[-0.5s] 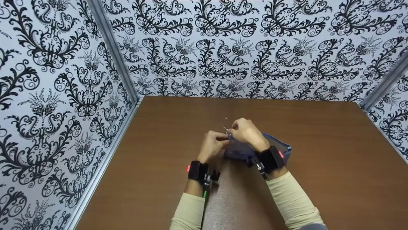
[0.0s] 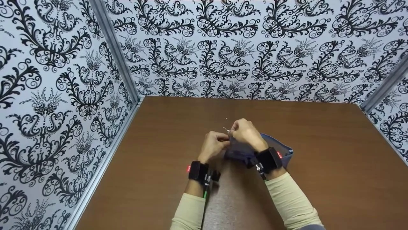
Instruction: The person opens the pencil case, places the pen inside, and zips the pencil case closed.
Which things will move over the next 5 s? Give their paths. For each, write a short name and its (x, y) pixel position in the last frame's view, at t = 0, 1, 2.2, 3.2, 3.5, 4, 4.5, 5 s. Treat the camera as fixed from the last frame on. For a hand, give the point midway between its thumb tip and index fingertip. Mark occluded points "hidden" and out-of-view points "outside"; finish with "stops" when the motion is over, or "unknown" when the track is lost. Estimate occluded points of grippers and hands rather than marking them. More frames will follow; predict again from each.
left hand: (232, 143) (235, 143) (232, 141) (231, 141) (229, 140) (227, 139) (225, 139) (223, 138)
right hand: (232, 136) (236, 136) (247, 136) (254, 138) (260, 138) (264, 139) (269, 139) (272, 139)

